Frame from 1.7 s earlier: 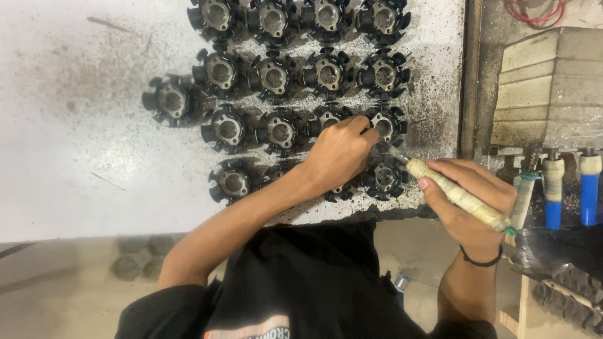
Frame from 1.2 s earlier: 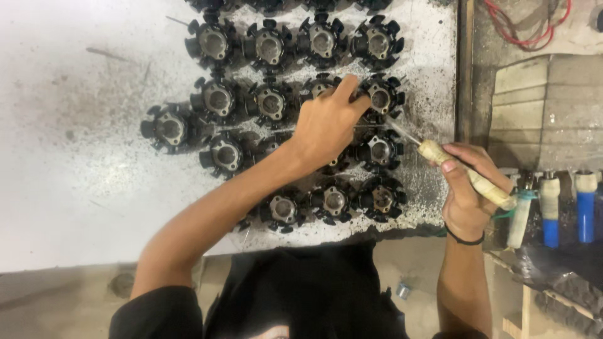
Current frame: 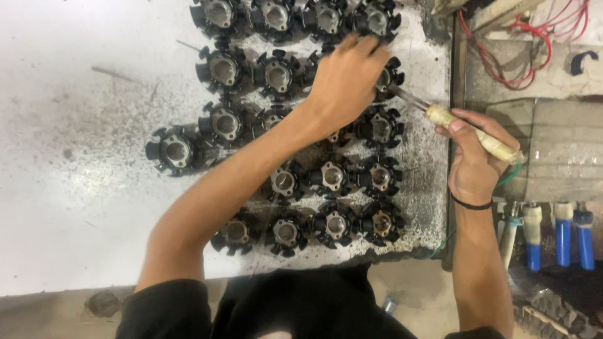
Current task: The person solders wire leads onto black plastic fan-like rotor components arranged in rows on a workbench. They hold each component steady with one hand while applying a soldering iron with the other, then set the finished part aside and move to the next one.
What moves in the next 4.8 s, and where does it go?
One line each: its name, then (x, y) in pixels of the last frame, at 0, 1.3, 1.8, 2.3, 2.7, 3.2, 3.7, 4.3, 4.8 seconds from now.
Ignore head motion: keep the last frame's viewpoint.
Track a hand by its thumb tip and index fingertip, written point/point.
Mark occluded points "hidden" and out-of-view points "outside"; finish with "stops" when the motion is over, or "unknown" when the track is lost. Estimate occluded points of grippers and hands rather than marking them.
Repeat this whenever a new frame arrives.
soldering iron with cream taped handle: (456, 125) (457, 81) (446, 61) (453, 38) (455, 31) (398, 47) (393, 39) (394, 25) (399, 104)
thin silver solder wire: (281, 188) hidden (278, 170) (281, 165) (286, 157) (253, 156) (258, 163) (265, 163) (246, 193)
right hand: (459, 125)/(460, 116) (461, 81)/(466, 72) (446, 57)/(446, 50) (451, 28)/(450, 24) (453, 25)/(456, 20) (398, 45)/(398, 39) (383, 38)/(386, 31) (386, 14)/(386, 18) (396, 107)/(396, 95)

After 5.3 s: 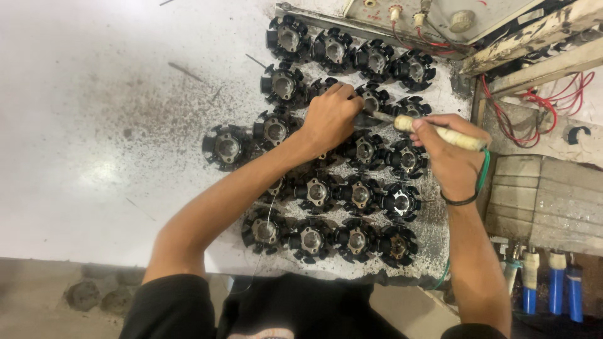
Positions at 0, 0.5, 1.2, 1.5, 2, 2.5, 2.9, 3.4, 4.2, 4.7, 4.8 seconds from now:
soldering iron with cream taped handle: (427, 130) (434, 162) (423, 142) (425, 131) (429, 166) (414, 198) (417, 192) (418, 180) (405, 253) (408, 244) (411, 246)
thin silver solder wire: (273, 200) (271, 213) (275, 202) (275, 201) (267, 235) (269, 229) (272, 228) (271, 222) (342, 212) (348, 213) (348, 213)
left hand: (347, 114)/(358, 106) (337, 108)/(344, 108) (346, 110)/(352, 105) (346, 115)/(354, 104) (333, 133)/(340, 124) (338, 153)/(343, 151) (340, 157)/(348, 152) (343, 154)/(350, 148) (328, 204)/(339, 194) (332, 209)/(339, 199) (332, 209)/(339, 199)
right hand: (420, 124)/(421, 121) (434, 154)/(434, 145) (416, 139)/(418, 131) (421, 124)/(419, 121) (432, 159)/(431, 152) (412, 196)/(414, 187) (411, 188)/(414, 179) (407, 172)/(413, 167) (403, 250)/(410, 241) (402, 239)/(410, 231) (404, 237)/(410, 229)

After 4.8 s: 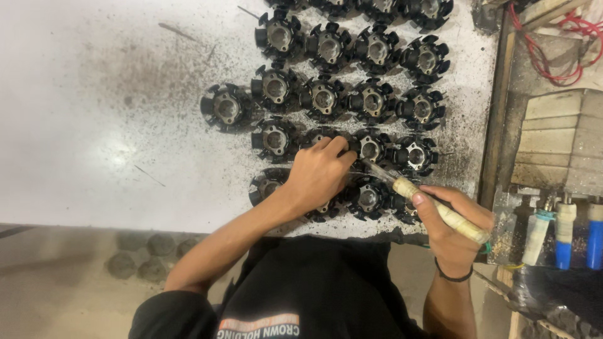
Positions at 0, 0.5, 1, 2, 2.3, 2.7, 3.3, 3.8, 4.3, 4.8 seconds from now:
soldering iron with cream taped handle: (426, 202) (422, 202) (436, 220) (419, 262) (420, 258) (388, 244) (381, 265) (382, 260) (399, 214) (387, 206)
thin silver solder wire: (358, 173) (360, 173) (357, 174) (265, 223) (264, 222) (225, 227) (227, 233) (232, 233) (276, 205) (321, 177)
left hand: (341, 171)/(347, 159) (343, 169)/(352, 158) (331, 179)/(344, 169) (339, 214)/(353, 205) (338, 214)/(354, 200) (285, 216)/(303, 198) (300, 225)/(307, 212) (306, 223)/(310, 212) (289, 173)/(302, 155) (305, 174)/(311, 162)
right hand: (418, 193)/(425, 184) (409, 192)/(419, 184) (435, 219)/(433, 212) (415, 251)/(422, 245) (417, 252)/(423, 245) (400, 251)/(397, 235) (378, 266)/(382, 252) (373, 261)/(378, 244) (400, 219)/(401, 205) (384, 207)/(388, 193)

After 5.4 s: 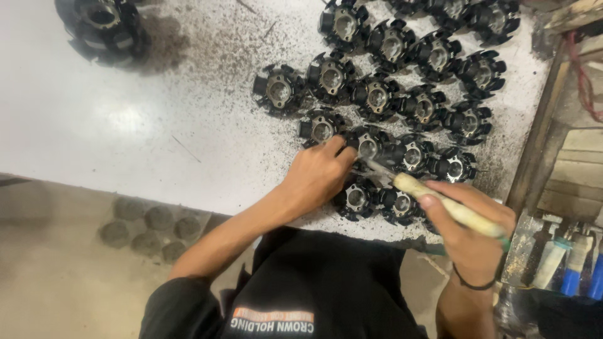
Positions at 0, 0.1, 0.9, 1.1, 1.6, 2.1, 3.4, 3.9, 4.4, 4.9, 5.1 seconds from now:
soldering iron with cream taped handle: (434, 198) (446, 197) (438, 155) (441, 149) (447, 131) (458, 94) (481, 52) (470, 24) outside (481, 5) (434, 1)
thin silver solder wire: (360, 173) (361, 170) (372, 127) (375, 127) (375, 125) (278, 183) (288, 150) (287, 146) (297, 141) (265, 153) (266, 136)
left hand: (346, 162)/(351, 154) (342, 156)/(352, 150) (352, 120)/(358, 113) (354, 121)/(360, 112) (360, 108)/(363, 100) (363, 52)/(376, 40) outside (372, 5)/outside (385, 2)/outside outside outside
right hand: (429, 198)/(435, 183) (448, 193)/(448, 180) (438, 156)/(442, 149) (438, 146)/(441, 138) (444, 128)/(446, 119) (462, 91)/(465, 80) (483, 50)/(483, 41) (474, 23)/(476, 14) outside outside outside

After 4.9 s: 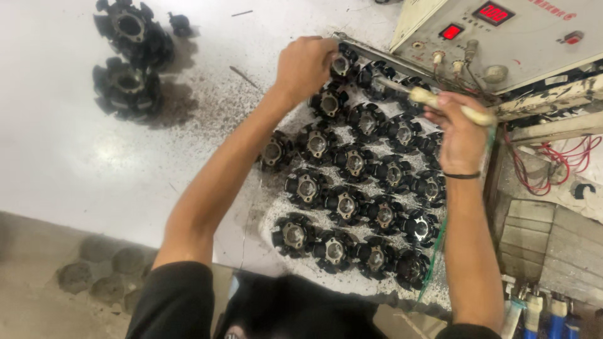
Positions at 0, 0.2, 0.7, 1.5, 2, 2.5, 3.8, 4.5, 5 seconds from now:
soldering iron with cream taped handle: (435, 101) (400, 94) (394, 83) (396, 74) (388, 131) (388, 119) (393, 109) (376, 182) (380, 172)
thin silver solder wire: (253, 202) (255, 187) (267, 181) (267, 188) (237, 211) (237, 214) (238, 209) hidden hidden
left hand: (335, 50)/(339, 58) (321, 58)/(326, 63) (322, 65)/(331, 63) (325, 66)/(324, 68) (307, 111)/(315, 105) (313, 108)/(319, 104) (320, 98)/(320, 97) (295, 151)/(304, 146) (303, 154)/(311, 146)
right hand: (442, 95)/(442, 91) (406, 94)/(406, 86) (396, 80)/(395, 75) (403, 68)/(401, 66) (395, 131)/(394, 124) (391, 115)/(389, 113) (400, 103)/(399, 103) (381, 184)/(382, 173) (383, 165)/(382, 161)

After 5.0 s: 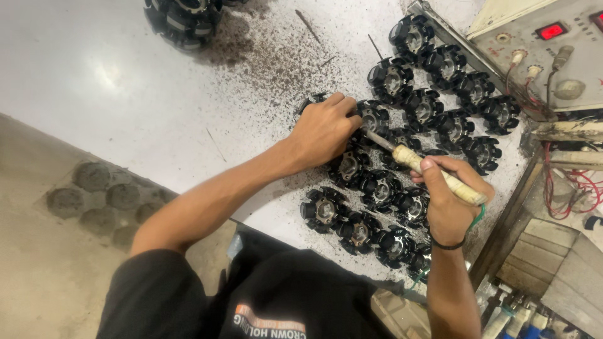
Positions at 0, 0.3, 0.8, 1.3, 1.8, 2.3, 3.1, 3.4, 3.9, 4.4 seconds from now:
soldering iron with cream taped handle: (423, 167) (423, 164) (401, 217) (396, 221) (399, 214) (386, 263) (372, 270) (373, 268) (369, 268) (402, 226)
thin silver solder wire: hidden hidden hidden hidden hidden (194, 252) (212, 224) (211, 223) (211, 222) hidden
left hand: (341, 130)/(352, 123) (347, 122)/(354, 119) (313, 176)/(328, 167) (320, 175)/(330, 167) (327, 173)/(331, 167) (293, 210)/(306, 198) (304, 226)/(310, 217) (303, 226)/(310, 216) (305, 222)/(311, 214) (298, 127)/(305, 123)
right hand: (429, 161)/(428, 157) (429, 157)/(427, 154) (409, 222)/(413, 214) (400, 221)/(404, 214) (401, 209)/(405, 204) (394, 267)/(396, 259) (374, 273)/(379, 265) (375, 268)/(381, 261) (369, 268)/(376, 260) (415, 240)/(414, 225)

